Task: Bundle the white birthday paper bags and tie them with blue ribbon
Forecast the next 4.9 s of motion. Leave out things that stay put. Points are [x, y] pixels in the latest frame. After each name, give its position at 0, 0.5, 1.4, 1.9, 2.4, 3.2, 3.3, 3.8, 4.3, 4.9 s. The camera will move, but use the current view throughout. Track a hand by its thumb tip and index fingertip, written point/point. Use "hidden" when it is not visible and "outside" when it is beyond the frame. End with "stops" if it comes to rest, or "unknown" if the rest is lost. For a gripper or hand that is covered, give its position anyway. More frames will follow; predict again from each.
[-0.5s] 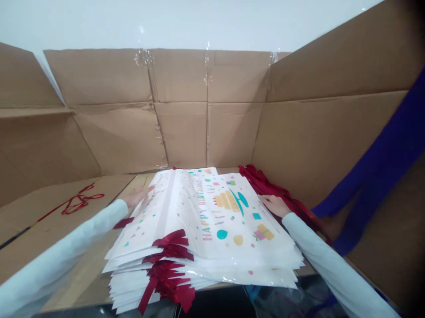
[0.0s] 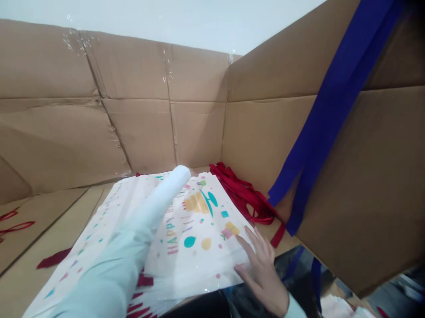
stack of white birthday paper bags: [165, 225] [165, 211] [161, 223] [159, 222] [158, 244] [161, 241] [163, 237] [166, 237] [162, 240] [162, 247]
right hand: [239, 269]/[238, 239] [249, 247]/[249, 239] [255, 269]/[259, 260] [258, 245]/[251, 251] [255, 310]/[263, 257] [258, 291]/[266, 267] [257, 292]/[264, 267] [260, 303]/[272, 267] [258, 289]/[268, 264] [274, 282]/[273, 268]

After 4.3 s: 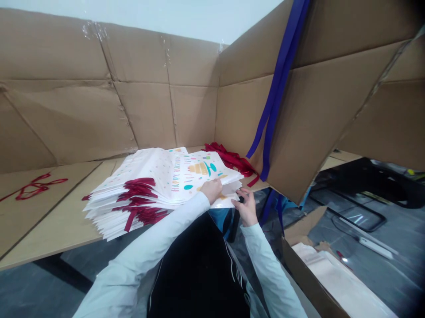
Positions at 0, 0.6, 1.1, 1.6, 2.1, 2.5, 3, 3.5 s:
left hand: [216, 186]/[217, 184] [217, 208]/[217, 197] [210, 198]/[215, 190] [212, 190]/[217, 180] [230, 199]/[226, 186] [228, 199]/[227, 188] [218, 204]/[218, 199] [215, 210]/[215, 196]
right hand: [232, 200]/[241, 190] [242, 193]/[243, 191] [224, 182]/[227, 178] [223, 171]/[221, 161] [224, 173]/[221, 163] [216, 176]/[215, 168] [222, 178]/[228, 178] [218, 177]/[220, 178]

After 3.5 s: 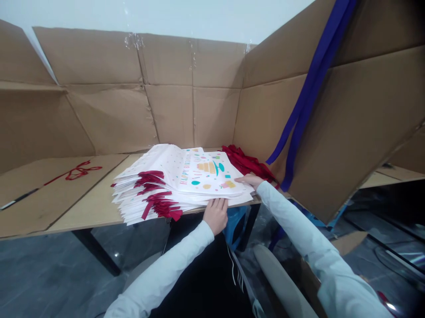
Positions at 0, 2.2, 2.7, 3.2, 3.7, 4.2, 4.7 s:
right hand: [233, 181]/[235, 182] [232, 182]/[234, 179] [230, 182]/[237, 170] [129, 187]/[121, 175] [126, 188]/[127, 184] [124, 188]/[122, 179] [128, 185]/[129, 177]

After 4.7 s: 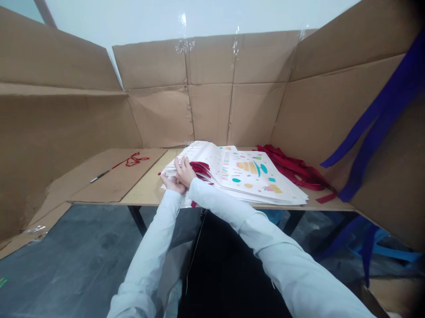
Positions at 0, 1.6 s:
right hand: [176, 173]/[176, 166] [212, 209]/[209, 198]

